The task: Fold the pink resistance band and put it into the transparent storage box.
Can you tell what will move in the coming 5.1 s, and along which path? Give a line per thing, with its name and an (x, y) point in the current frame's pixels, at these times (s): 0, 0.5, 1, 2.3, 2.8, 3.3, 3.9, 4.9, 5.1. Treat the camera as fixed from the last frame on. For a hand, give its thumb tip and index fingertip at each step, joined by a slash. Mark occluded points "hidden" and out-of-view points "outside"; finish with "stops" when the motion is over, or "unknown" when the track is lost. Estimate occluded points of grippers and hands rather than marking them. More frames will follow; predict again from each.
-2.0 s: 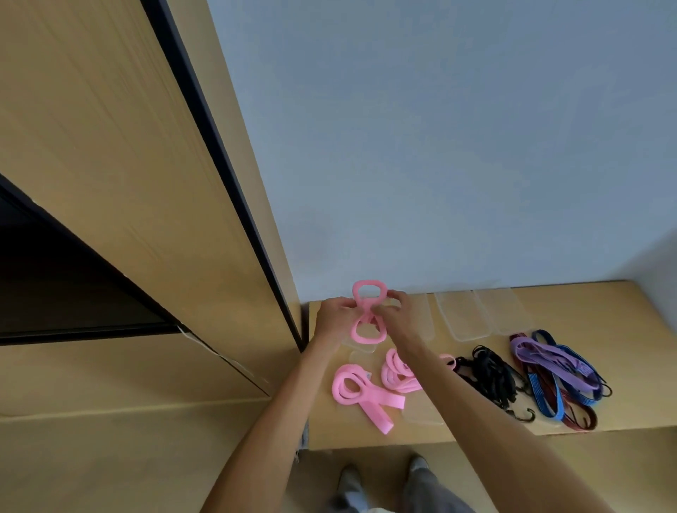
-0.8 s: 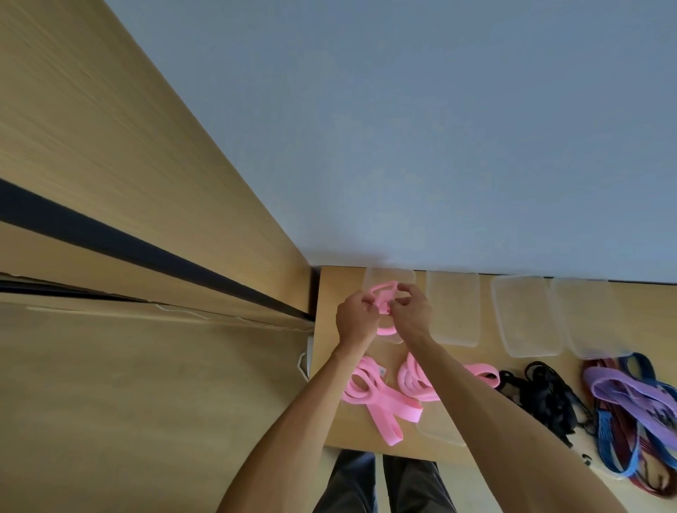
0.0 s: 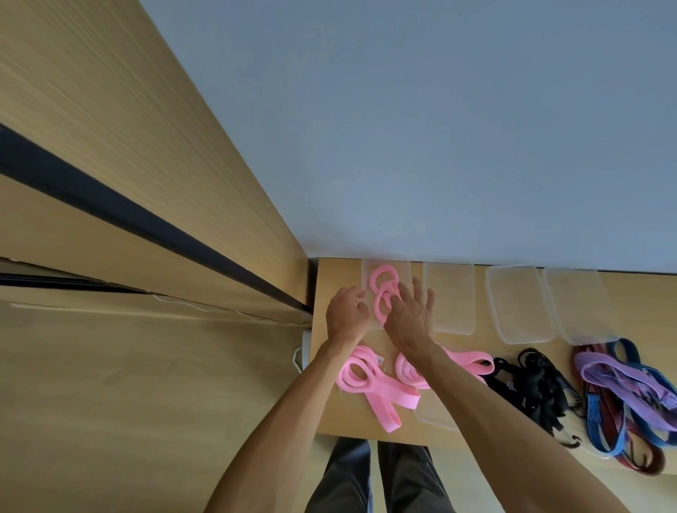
pink figure-eight resistance band: (379, 382) (364, 369) (360, 371) (384, 339) (417, 341) (487, 333) (454, 320) (424, 324) (391, 335)
left hand: (357, 302)/(363, 293) (340, 363)/(342, 357) (340, 363)/(343, 367) (375, 322)/(373, 323) (427, 329)/(421, 320) (474, 335)/(474, 306) (362, 317)/(373, 288) (391, 299)/(401, 298) (325, 291)/(342, 302)
right hand: (399, 317)/(392, 305) (385, 371)/(377, 360) (364, 375)/(371, 363) (411, 344)/(414, 363) (457, 321)/(449, 340) (521, 321)/(500, 329) (558, 322)/(516, 328) (470, 311)/(401, 343) (429, 386)/(411, 378)

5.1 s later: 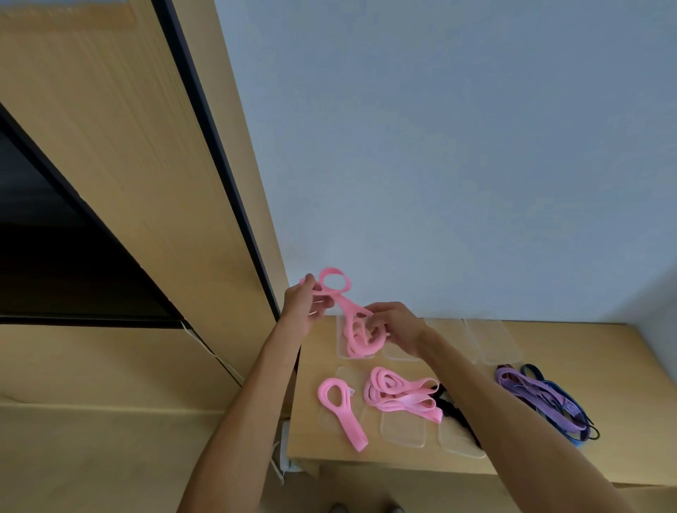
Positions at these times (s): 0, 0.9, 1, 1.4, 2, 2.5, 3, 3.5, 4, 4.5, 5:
pink figure-eight resistance band: (349, 308) (358, 294) (359, 292) (351, 308) (345, 307) (369, 319) (376, 327) (367, 334) (357, 345) stops
left hand: (313, 280)/(322, 288) (349, 292)/(362, 304) (346, 296)/(361, 304) (353, 307)/(349, 318) (338, 309)/(328, 297) (337, 338)/(340, 323) (377, 337)/(377, 324) (368, 332)/(365, 326) (347, 331)/(350, 329) (344, 330)/(343, 332) (347, 349)/(345, 338)
right hand: (369, 328)/(360, 325) (357, 277)/(357, 295) (357, 272)/(358, 298) (362, 307)/(356, 317) (361, 300)/(352, 310) (403, 305)/(391, 302) (393, 289)/(392, 291) (378, 326)/(383, 309) (360, 326)/(358, 317) (359, 327)/(356, 322) (357, 341)/(354, 328)

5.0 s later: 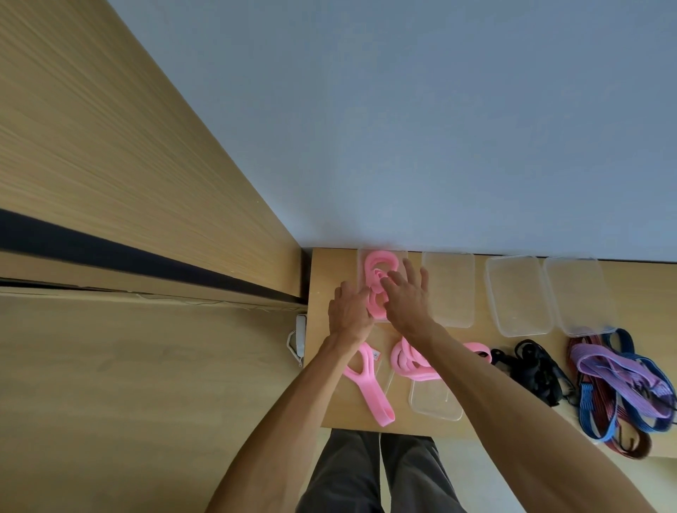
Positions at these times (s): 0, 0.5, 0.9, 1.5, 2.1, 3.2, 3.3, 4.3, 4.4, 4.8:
pink figure-eight resistance band: (367, 382) (367, 382) (367, 384) (367, 381) (402, 355) (438, 374) (453, 367) (350, 360) (343, 367) (349, 353)
left hand: (371, 311)/(368, 294) (335, 329)/(336, 322) (347, 362)/(343, 358) (359, 363)/(356, 365) (385, 337)/(396, 341) (364, 374)/(358, 354) (395, 396)/(372, 371) (306, 353)/(299, 356) (305, 357)/(296, 364) (354, 363)/(350, 366)
right hand: (386, 299)/(381, 277) (395, 327)/(394, 321) (379, 374)/(381, 368) (381, 365)/(379, 360) (418, 340)/(415, 344) (527, 349)/(504, 363) (501, 342)/(480, 353) (411, 394)/(398, 386) (403, 387)/(395, 386) (351, 352)/(364, 368)

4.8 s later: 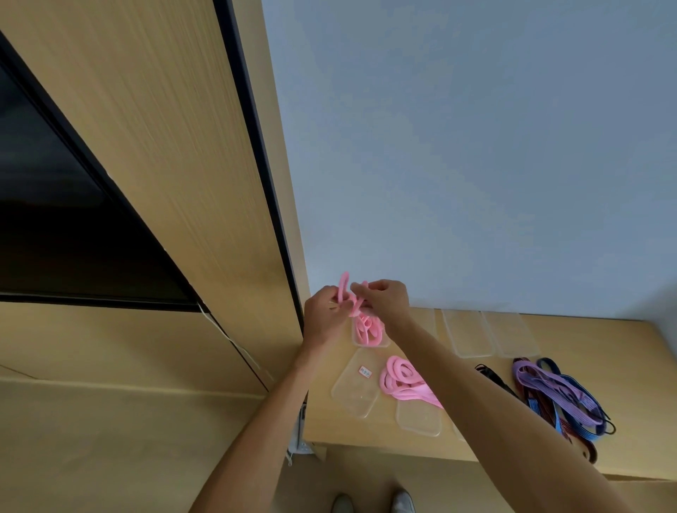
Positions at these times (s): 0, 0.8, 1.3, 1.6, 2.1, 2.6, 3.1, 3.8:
pink figure-eight resistance band: (351, 298) (355, 291) (379, 311) (383, 313) (390, 321) (392, 310) (385, 322) (370, 314)
left hand: (354, 299)/(352, 302) (358, 291)/(342, 282) (356, 320)/(355, 323) (381, 324)/(376, 311) (378, 309)/(376, 309) (393, 322)/(389, 309) (382, 314)/(371, 307) (362, 308)/(361, 300)
right hand: (352, 287)/(359, 301) (365, 279)/(362, 286) (406, 283)/(400, 284) (393, 284)/(389, 286) (400, 306)/(395, 311) (403, 311)/(403, 308) (394, 327)/(392, 313) (376, 317)/(380, 310)

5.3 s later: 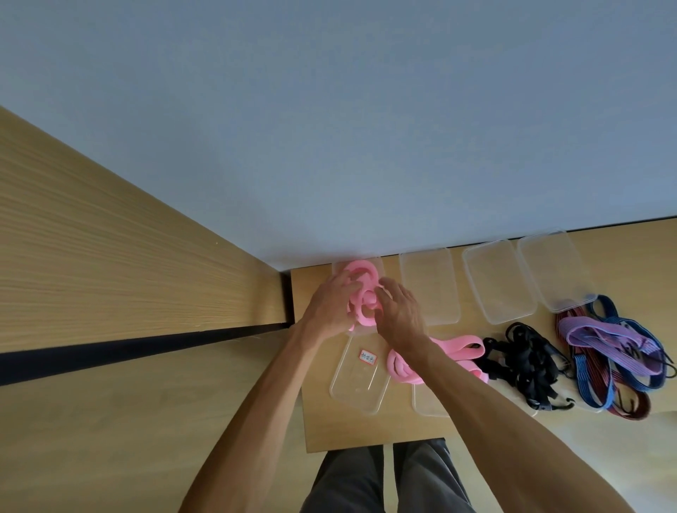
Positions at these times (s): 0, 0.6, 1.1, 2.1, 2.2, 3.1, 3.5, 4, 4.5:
pink figure-eight resistance band: (364, 291) (360, 291) (360, 293) (361, 308) stops
transparent lid with label: (362, 371) (362, 371) (362, 371) (362, 371) (363, 374) (371, 369) (367, 375) (359, 305) (360, 304)
left hand: (351, 313)/(362, 284) (347, 311)/(350, 305) (352, 302)/(346, 296) (336, 356)/(341, 358) (342, 379)/(342, 376) (337, 385)/(346, 387) (343, 385)/(341, 387) (324, 311)/(334, 308) (323, 308)/(333, 305)
right hand: (384, 320)/(378, 303) (381, 316)/(372, 300) (375, 312)/(369, 298) (401, 349)/(386, 332) (399, 380)/(381, 362) (390, 367)/(394, 362) (402, 379)/(394, 366) (392, 301)/(385, 290) (385, 300)/(381, 294)

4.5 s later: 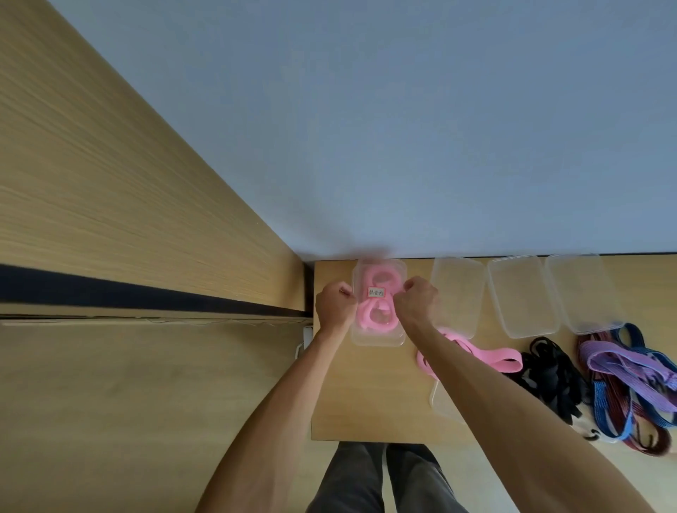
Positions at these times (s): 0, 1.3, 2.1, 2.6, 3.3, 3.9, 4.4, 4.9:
pink figure-eight resistance band: (379, 299) (379, 299) (379, 299) (376, 315) (379, 313) (378, 317) (377, 323) (375, 322)
transparent lid with label: (378, 303) (378, 306) (375, 308) (376, 310) (379, 310) (376, 317) stops
transparent storage box: (379, 297) (378, 306) (375, 310) (376, 312) (379, 311) (377, 317) stops
left hand: (343, 300)/(353, 298) (350, 295)/(350, 312) (344, 342)/(351, 350) (350, 319)/(351, 330) (353, 301)/(356, 305) (352, 319)/(354, 318) (347, 328)/(351, 328) (349, 284)/(341, 297)
right hand: (405, 300)/(401, 294) (408, 296)/(406, 303) (406, 343)/(404, 344) (408, 318)/(408, 312) (412, 308)/(404, 304) (409, 309)/(400, 304) (405, 317)/(400, 312) (402, 286)/(400, 289)

